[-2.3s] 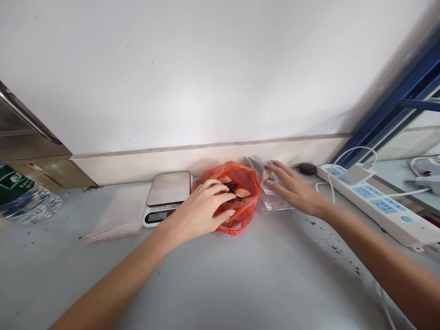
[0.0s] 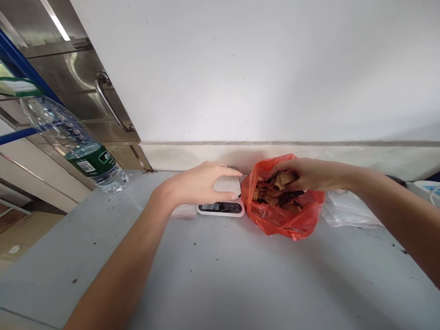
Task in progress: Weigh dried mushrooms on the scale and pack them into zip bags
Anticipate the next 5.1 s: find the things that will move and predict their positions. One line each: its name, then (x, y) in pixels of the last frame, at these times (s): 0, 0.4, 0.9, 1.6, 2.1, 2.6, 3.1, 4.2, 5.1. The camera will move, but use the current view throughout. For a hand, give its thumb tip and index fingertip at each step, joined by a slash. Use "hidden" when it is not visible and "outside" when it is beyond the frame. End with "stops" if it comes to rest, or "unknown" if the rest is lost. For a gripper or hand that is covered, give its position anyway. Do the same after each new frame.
handful of dried mushroom pieces: hidden (278, 176) (224, 174) (216, 179) stops
tan dried mushroom piece: hidden hidden hidden hidden (235, 182) (233, 180) (234, 176) (245, 174) (228, 182)
left hand: (235, 194)/(242, 176) (224, 196)/(235, 177) (190, 190)/(191, 172) (187, 198)/(189, 181) (174, 206)/(177, 207) (174, 202)/(174, 204) (171, 202)/(173, 201) (168, 201)/(175, 198) (169, 199)/(176, 197)

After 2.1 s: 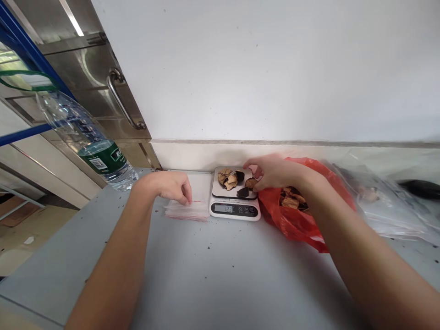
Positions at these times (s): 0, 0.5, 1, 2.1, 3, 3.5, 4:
tan dried mushroom piece: (251, 183) (249, 181) (251, 177) (267, 175) (245, 183) stops
dark dried mushroom piece: (243, 192) (243, 192) (243, 192) (243, 192) (243, 192) (258, 193) hidden
empty clear zip bag: (190, 202) (190, 202) (190, 202) (190, 202) (190, 202) (190, 202) (197, 183)
left hand: (187, 206)/(189, 207) (188, 203)/(186, 205) (185, 202)/(185, 201) (182, 201)/(187, 198) (183, 199)/(189, 198) (182, 199)/(190, 198) (193, 188)/(196, 183)
right hand: (254, 189)/(242, 172) (260, 186)/(251, 183) (262, 179)/(259, 180) (273, 178)/(270, 170) (249, 188)/(256, 181) (265, 193)/(262, 184) (267, 175)/(256, 180)

